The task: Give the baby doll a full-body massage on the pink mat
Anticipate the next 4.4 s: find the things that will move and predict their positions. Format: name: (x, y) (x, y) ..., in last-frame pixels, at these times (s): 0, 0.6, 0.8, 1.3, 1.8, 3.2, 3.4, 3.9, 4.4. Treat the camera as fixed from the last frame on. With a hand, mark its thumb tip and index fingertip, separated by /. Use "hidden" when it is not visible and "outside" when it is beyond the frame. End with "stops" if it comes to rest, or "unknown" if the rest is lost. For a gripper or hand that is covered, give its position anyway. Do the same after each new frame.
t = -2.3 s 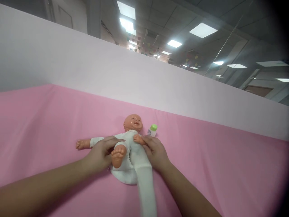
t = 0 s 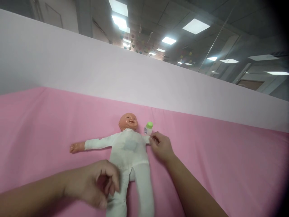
baby doll in white suit: (129, 149) (125, 144) (118, 142) (118, 146) (120, 151) (120, 151) (120, 151) (123, 150) (120, 150)
left hand: (115, 195)/(117, 188) (116, 144)/(110, 137) (108, 133)/(101, 125) (109, 136)/(98, 125) (110, 136)/(99, 122) (96, 127)/(92, 120) (104, 132)/(103, 122) (118, 153)/(126, 140) unknown
right hand: (151, 140)/(151, 139) (139, 150)/(132, 147) (137, 169)/(125, 152) (118, 211)/(108, 206) (134, 204)/(124, 200) outside outside/(122, 207) (135, 161)/(133, 147) outside

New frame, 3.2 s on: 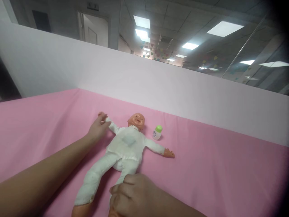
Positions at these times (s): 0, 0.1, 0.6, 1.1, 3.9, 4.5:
left hand: (111, 121)/(108, 115) (116, 126)/(117, 118) (125, 146)/(133, 137) unknown
right hand: outside/(112, 208) (123, 204)/(122, 189) (139, 157)/(138, 143) outside/(117, 205) (128, 186)/(128, 180) (124, 197)/(124, 190)

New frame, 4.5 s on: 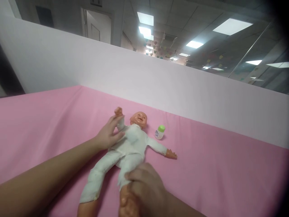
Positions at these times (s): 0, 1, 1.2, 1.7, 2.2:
left hand: (124, 133)/(124, 117) (115, 124)/(112, 117) (117, 124)/(114, 115) (130, 146)/(136, 133) (114, 119)/(112, 115)
right hand: (127, 199)/(127, 191) outside/(115, 213) outside/(112, 213) (142, 153)/(140, 143) (114, 215)/(114, 200)

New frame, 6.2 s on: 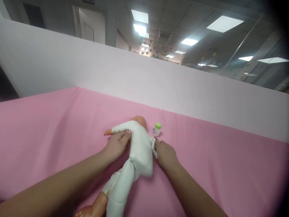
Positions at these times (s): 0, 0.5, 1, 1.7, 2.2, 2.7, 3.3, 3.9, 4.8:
baby doll in white suit: (139, 148) (135, 142) (134, 137) (133, 135) (133, 136) (135, 138) (135, 143) (135, 143) (135, 147)
right hand: (157, 149)/(156, 139) (151, 146)/(149, 143) (132, 162)/(143, 136) (143, 153)/(142, 143) (142, 154)/(140, 144) (138, 162)/(137, 157) (138, 161)/(138, 156) (137, 159)/(136, 149) (139, 154)/(135, 146)

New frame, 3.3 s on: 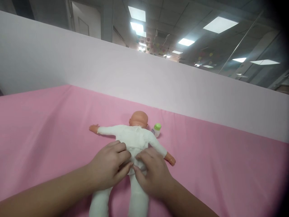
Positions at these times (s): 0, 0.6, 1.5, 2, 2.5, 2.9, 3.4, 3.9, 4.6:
left hand: (129, 163)/(126, 166) (129, 158)/(130, 159) (131, 156)/(135, 152) (131, 157)/(136, 148) (131, 158)/(138, 142) (132, 159)/(137, 139) (133, 153)/(138, 136) (133, 154)/(137, 138) (123, 134)/(116, 141)
right hand: (137, 169)/(137, 164) (136, 167)/(134, 155) (138, 161)/(134, 151) (136, 161)/(134, 146) (137, 161)/(134, 143) (135, 161)/(136, 141) (135, 156)/(138, 137) (135, 157)/(138, 138) (143, 147)/(144, 134)

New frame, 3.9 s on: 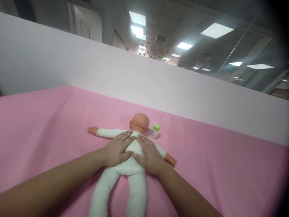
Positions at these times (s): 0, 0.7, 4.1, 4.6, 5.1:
baby doll in white suit: (134, 151) (130, 150) hidden (139, 161) (135, 157)
left hand: (132, 153)/(136, 138) (122, 133)/(116, 140) unknown
right hand: (134, 156)/(137, 138) (141, 147)/(143, 134) unknown

